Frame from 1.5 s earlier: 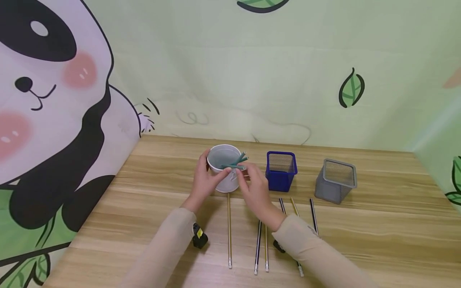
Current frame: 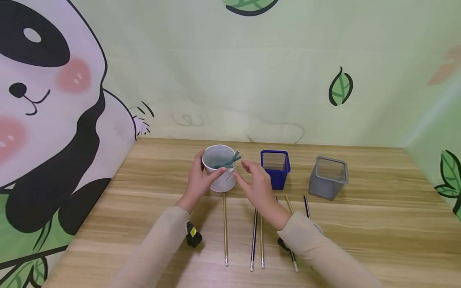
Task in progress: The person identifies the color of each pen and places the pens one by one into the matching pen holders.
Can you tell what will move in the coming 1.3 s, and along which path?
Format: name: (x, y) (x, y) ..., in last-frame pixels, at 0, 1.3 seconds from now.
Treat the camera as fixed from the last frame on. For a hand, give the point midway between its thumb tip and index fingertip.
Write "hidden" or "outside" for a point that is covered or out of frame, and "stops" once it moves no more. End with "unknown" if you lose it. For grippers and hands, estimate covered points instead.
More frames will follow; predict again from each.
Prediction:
left hand: (214, 158) (213, 137)
right hand: (234, 166) (269, 157)

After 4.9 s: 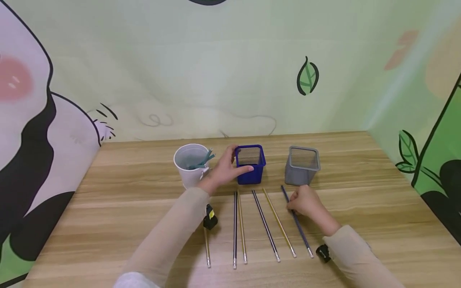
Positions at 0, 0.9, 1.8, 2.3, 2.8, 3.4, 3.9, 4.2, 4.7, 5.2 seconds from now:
dark blue pencil: (297, 221) (299, 209) (293, 178) (287, 159) (276, 162) (270, 164) (263, 164) (266, 164) (261, 164) (262, 165)
right hand: (283, 201) (289, 188) (287, 170) (281, 156) (272, 158) (269, 161) (265, 161) (266, 160) (260, 160) (260, 168)

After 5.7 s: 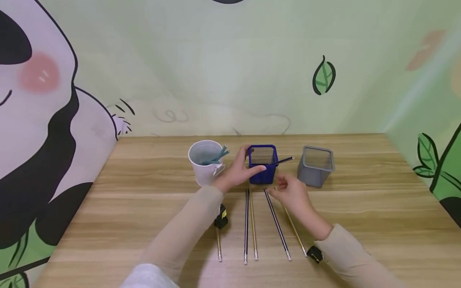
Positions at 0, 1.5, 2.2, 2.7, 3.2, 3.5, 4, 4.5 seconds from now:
dark blue pencil: (277, 224) (280, 225) (282, 224) (284, 223) (287, 217) (288, 215) (286, 207) (284, 194)
right hand: (267, 181) (270, 205) (269, 207) (270, 205) (273, 201) (274, 199) (276, 192) (275, 183)

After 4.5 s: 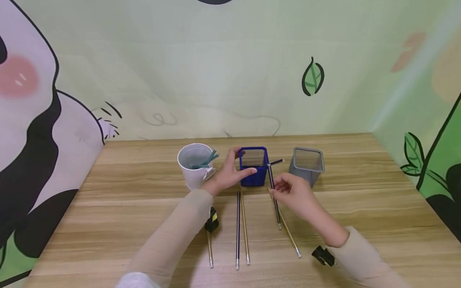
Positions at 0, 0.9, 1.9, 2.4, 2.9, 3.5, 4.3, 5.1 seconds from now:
dark blue pencil: (274, 197) (278, 168) (265, 169) (265, 169) (264, 168) (265, 168) (263, 167) (261, 166)
right hand: (266, 185) (271, 167) (260, 167) (260, 167) (260, 166) stops

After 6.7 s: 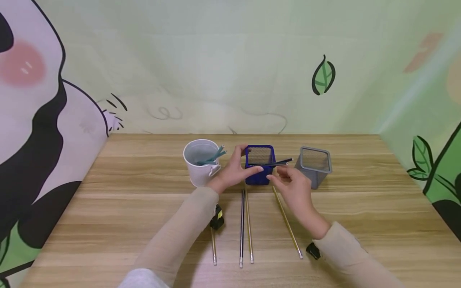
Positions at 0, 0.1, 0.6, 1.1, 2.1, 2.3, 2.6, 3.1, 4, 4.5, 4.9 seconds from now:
right hand: (266, 172) (264, 173) (252, 184) (247, 194) (239, 208) (240, 209) (240, 211) (238, 210) (244, 212) stops

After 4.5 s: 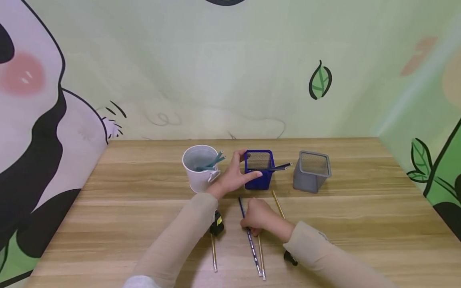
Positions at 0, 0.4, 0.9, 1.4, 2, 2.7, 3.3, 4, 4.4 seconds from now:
dark blue pencil: (249, 236) (250, 236) (252, 239) (254, 240) (255, 237) (255, 225) (255, 213) (257, 189) (262, 174)
right hand: (244, 218) (244, 219) (244, 221) (244, 219) (248, 217) (249, 208) (251, 200) (254, 183) (258, 172)

